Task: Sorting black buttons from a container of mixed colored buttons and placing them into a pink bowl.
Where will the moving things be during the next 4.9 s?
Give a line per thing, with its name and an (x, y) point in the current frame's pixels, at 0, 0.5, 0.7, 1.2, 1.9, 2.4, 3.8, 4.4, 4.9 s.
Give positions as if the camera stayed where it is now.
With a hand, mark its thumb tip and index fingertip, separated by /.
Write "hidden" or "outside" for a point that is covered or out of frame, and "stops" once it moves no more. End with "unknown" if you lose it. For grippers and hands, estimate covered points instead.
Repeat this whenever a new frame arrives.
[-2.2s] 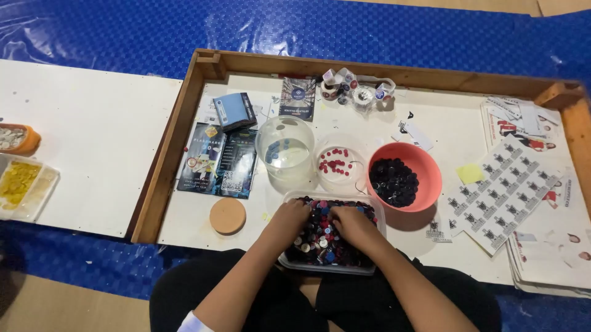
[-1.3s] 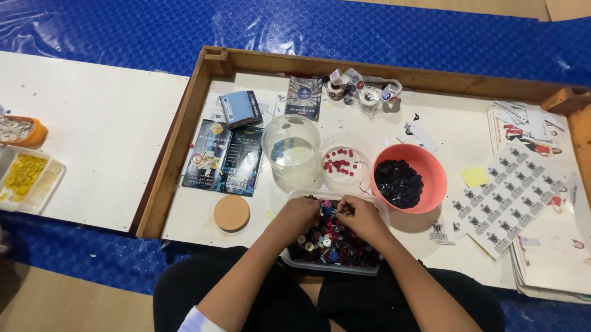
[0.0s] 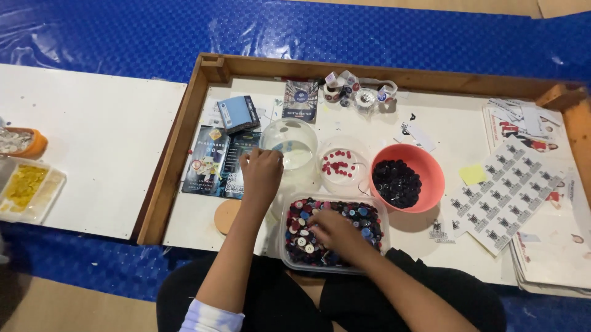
left hand: (277, 164)/(279, 159) (295, 185)/(296, 182) (296, 185)/(298, 181) (311, 209)/(313, 207) (271, 158)/(270, 155) (330, 231)/(331, 227) (318, 219)/(322, 214) (271, 160)/(272, 155) (310, 224)/(313, 220)
right hand: (312, 230)/(308, 223) (300, 241)/(301, 235) (294, 241)/(294, 239) (319, 212)/(319, 208) (330, 246)/(331, 242) (346, 230)/(346, 229) (327, 219)/(327, 218) (320, 242)/(316, 228) (335, 225)/(342, 221)

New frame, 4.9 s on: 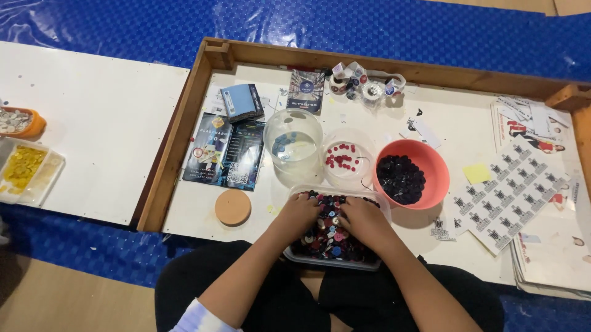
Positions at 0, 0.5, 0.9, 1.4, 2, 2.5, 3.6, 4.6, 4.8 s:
left hand: (313, 218)/(316, 214) (289, 156)/(291, 156) (322, 208)/(320, 207) (322, 220)/(325, 216) (310, 188)/(309, 186) (309, 192)/(316, 182) (315, 207)/(316, 204) (321, 216)/(327, 209) (324, 221)/(331, 209)
right hand: (339, 220)/(346, 216) (323, 224)/(322, 218) (333, 236)/(336, 235) (331, 231)/(335, 229) (326, 220)/(326, 216) (323, 224)/(325, 218) (339, 213)/(340, 212) (337, 205)/(337, 204) (338, 202)/(338, 202)

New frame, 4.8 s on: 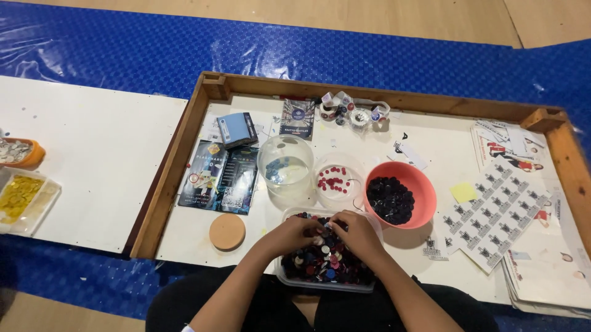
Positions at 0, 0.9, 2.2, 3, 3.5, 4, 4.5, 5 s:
left hand: (316, 241)/(323, 230) (318, 225)/(316, 223) (299, 242)/(307, 237) (313, 237)/(314, 227) (316, 220)/(314, 216) (279, 171)/(275, 167) (309, 224)/(311, 223) (313, 228)/(308, 225)
right hand: (330, 222)/(330, 222) (324, 222)/(324, 222) (325, 264)/(338, 266) (328, 234)/(329, 227) (335, 229)/(336, 225) (320, 229)/(315, 219) (320, 236)/(328, 237) (319, 227)/(318, 225)

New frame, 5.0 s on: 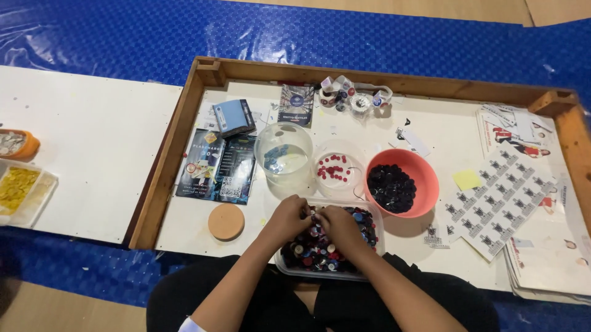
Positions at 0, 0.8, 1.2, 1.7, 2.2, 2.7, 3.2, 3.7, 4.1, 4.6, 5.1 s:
small light blue button: (312, 212) (318, 213) (306, 193) hidden hidden hidden hidden hidden hidden hidden hidden
left hand: (311, 219)/(306, 216) (316, 219)/(315, 215) (308, 198)/(309, 192) (301, 195)/(304, 185) (299, 236)/(301, 234) (296, 235)/(301, 232) (305, 218)/(307, 211) (308, 222)/(311, 214) (317, 215)/(317, 207) (316, 213)/(319, 204) (323, 216)/(321, 210)
right hand: (318, 217)/(318, 216) (323, 212)/(320, 206) (328, 208)/(324, 201) (301, 243)/(292, 226) (330, 238)/(331, 228) (319, 234)/(317, 227) (308, 222)/(309, 219) (317, 221)/(316, 215) (315, 216)/(312, 209) (321, 212)/(319, 207) (322, 213)/(324, 204)

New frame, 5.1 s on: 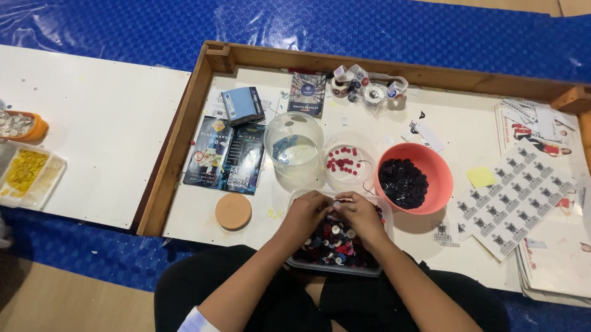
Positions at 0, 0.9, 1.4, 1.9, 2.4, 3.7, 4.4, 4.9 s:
left hand: (333, 210)/(331, 203) (282, 149)/(286, 144) (310, 231)/(310, 234) (307, 233)/(309, 228) (311, 232)/(317, 227) (308, 199)/(312, 190) (318, 228)/(324, 225) (306, 236)/(309, 235)
right hand: (332, 206)/(334, 197) (325, 217)/(321, 206) (325, 225)/(323, 220) (330, 229)/(333, 223) (330, 236)/(336, 232) (308, 251)/(307, 241) (337, 234)/(337, 226) (327, 246)/(328, 238)

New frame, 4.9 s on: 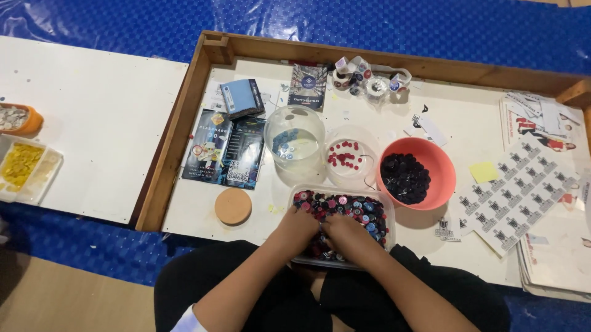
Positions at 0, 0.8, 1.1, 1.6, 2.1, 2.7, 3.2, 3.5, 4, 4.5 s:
small light blue button: hidden (334, 210) (324, 198) hidden hidden hidden hidden hidden hidden hidden
left hand: (307, 231)/(310, 231) (328, 220)/(329, 208) (325, 198)/(323, 192) (294, 155)/(291, 146) (313, 219)/(313, 219) (306, 222)/(308, 219) (321, 219)/(327, 207) (325, 217)/(331, 202) (310, 171)/(308, 169) (322, 198)/(322, 191)
right hand: (328, 242)/(329, 234) (339, 220)/(338, 213) (337, 209)/(336, 197) (299, 253)/(291, 242) (344, 246)/(342, 244) (338, 225)/(336, 215) (337, 221)/(338, 219) (340, 206)/(338, 203) (340, 210)/(337, 201) (335, 216)/(337, 205)

